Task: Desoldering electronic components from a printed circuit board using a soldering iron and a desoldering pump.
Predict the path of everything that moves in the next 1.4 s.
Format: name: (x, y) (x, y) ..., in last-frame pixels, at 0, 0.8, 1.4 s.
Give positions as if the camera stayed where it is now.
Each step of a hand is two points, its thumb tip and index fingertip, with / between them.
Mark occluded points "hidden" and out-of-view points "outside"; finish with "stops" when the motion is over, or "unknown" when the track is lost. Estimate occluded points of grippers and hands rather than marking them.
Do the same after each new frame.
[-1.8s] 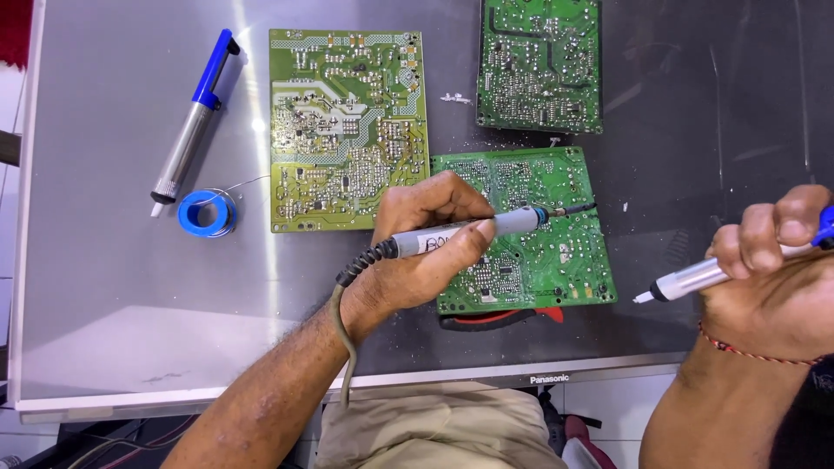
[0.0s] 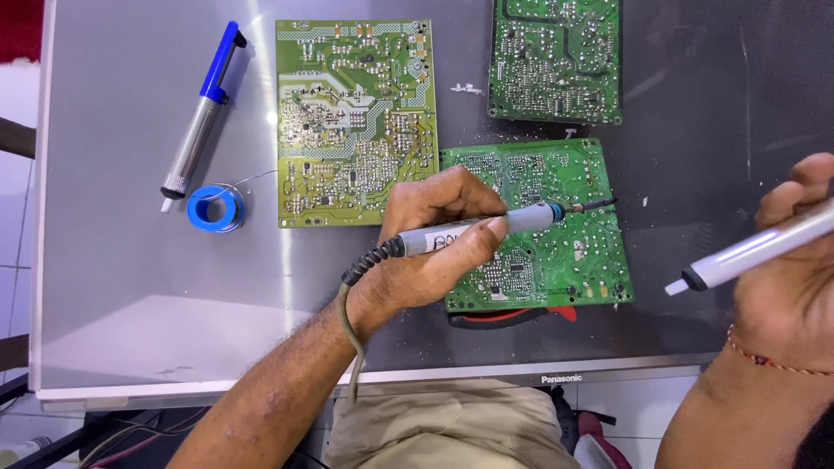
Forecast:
gray soldering iron: (478, 229) (440, 249) (423, 265)
silver and blue desoldering pump: hidden (741, 246) (711, 239)
left hand: (502, 222)/(497, 224) (459, 241)/(460, 244) (439, 261)/(443, 258)

